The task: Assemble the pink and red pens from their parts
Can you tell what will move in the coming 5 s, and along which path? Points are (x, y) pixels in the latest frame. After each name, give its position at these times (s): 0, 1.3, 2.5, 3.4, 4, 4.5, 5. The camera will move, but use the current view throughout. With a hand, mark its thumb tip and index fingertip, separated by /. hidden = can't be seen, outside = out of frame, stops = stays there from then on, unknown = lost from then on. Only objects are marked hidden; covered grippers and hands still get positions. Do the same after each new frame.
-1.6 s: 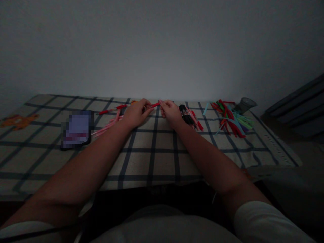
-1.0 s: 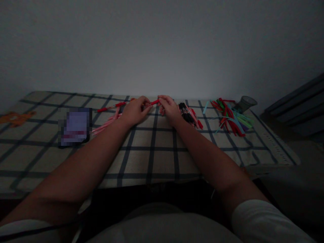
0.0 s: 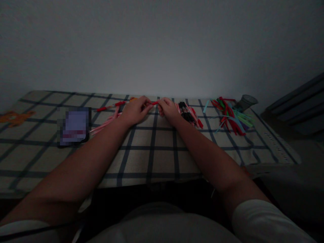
red pen grip section: (155, 103) (156, 101) (156, 101) (157, 100) (161, 97) (165, 96) (170, 92)
right hand: (156, 100)/(159, 106) (157, 96)/(160, 103) (156, 96)/(157, 100) (154, 95)/(157, 101) (162, 87)/(163, 96) (160, 87)/(162, 93) (167, 84)/(167, 90)

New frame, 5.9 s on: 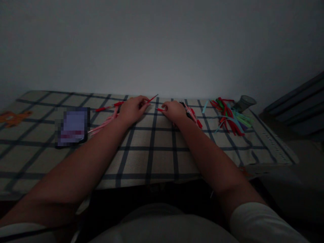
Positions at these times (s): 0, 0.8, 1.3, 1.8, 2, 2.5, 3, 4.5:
right hand: (163, 111)/(161, 107) (168, 108)/(166, 109) (165, 97)/(162, 98) (160, 102)/(158, 102) (161, 103)/(158, 103) (163, 102)/(161, 103) (164, 106)/(164, 107) (166, 110)/(168, 111)

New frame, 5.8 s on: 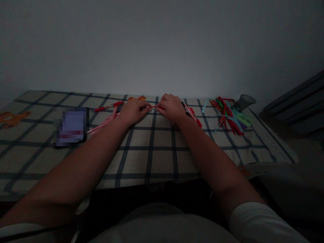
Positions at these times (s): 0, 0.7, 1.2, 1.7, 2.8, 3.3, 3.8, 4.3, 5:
red pen barrel: (144, 107) (145, 108) (144, 105) (139, 101) (140, 101) (143, 103) (147, 107) stops
red ink refill: (153, 107) (154, 108) (156, 105) (161, 102) (162, 111) (162, 110) (161, 111) hidden hidden
left hand: (149, 109)/(150, 108) (150, 110)/(153, 109) (147, 107)/(149, 104) (143, 101)/(143, 98) (146, 102)/(147, 94) (151, 107)/(152, 98) (155, 110)/(158, 102) (156, 115)/(157, 109) (152, 112)/(154, 110)
right hand: (157, 107)/(157, 108) (157, 108)/(157, 108) (160, 104)/(160, 105) (163, 102)/(164, 103) (165, 111)/(167, 112) (167, 110)/(167, 111) (165, 111)/(168, 111) (166, 110)/(169, 110) (168, 110)/(169, 110)

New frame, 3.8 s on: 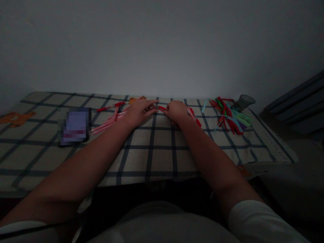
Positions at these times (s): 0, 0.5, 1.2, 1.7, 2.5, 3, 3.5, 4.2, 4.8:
red ink refill: (161, 111) hidden hidden hidden hidden (155, 104) (156, 98) (157, 98) (164, 96)
left hand: (156, 110)/(158, 102) (157, 115)/(158, 109) (153, 112)/(154, 110) (153, 111)/(155, 109) (150, 108)/(154, 105) (150, 108)/(152, 105) (150, 106)/(153, 103) (150, 106)/(151, 105) (149, 104)/(149, 102)
right hand: (165, 111)/(168, 111) (166, 110)/(169, 110) (168, 110)/(169, 110) (168, 109)/(168, 110) (164, 109)/(166, 109) (159, 107)/(158, 108) (157, 96)/(159, 98) (157, 92)/(159, 97) (164, 87)/(165, 93)

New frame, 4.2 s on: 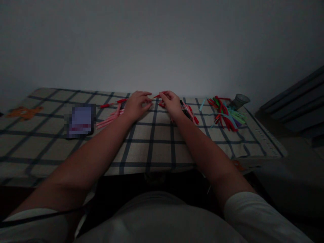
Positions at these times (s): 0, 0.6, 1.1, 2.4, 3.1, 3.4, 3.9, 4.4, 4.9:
right hand: (157, 90)/(159, 95) (163, 85)/(164, 91) (159, 86)/(161, 92) (153, 97)/(153, 97) (153, 97)/(153, 100) (153, 97)/(152, 99) (153, 97)/(155, 102) (153, 98)/(153, 101) (153, 97)/(153, 99)

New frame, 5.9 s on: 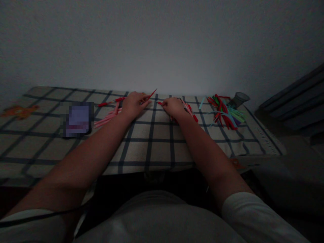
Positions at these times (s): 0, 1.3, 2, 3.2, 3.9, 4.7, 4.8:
right hand: (164, 106)/(161, 106) (163, 107)/(163, 108) (162, 96)/(159, 94) (158, 89)/(158, 89) (157, 92)/(158, 91) (155, 94)/(156, 93) (155, 94)/(155, 94)

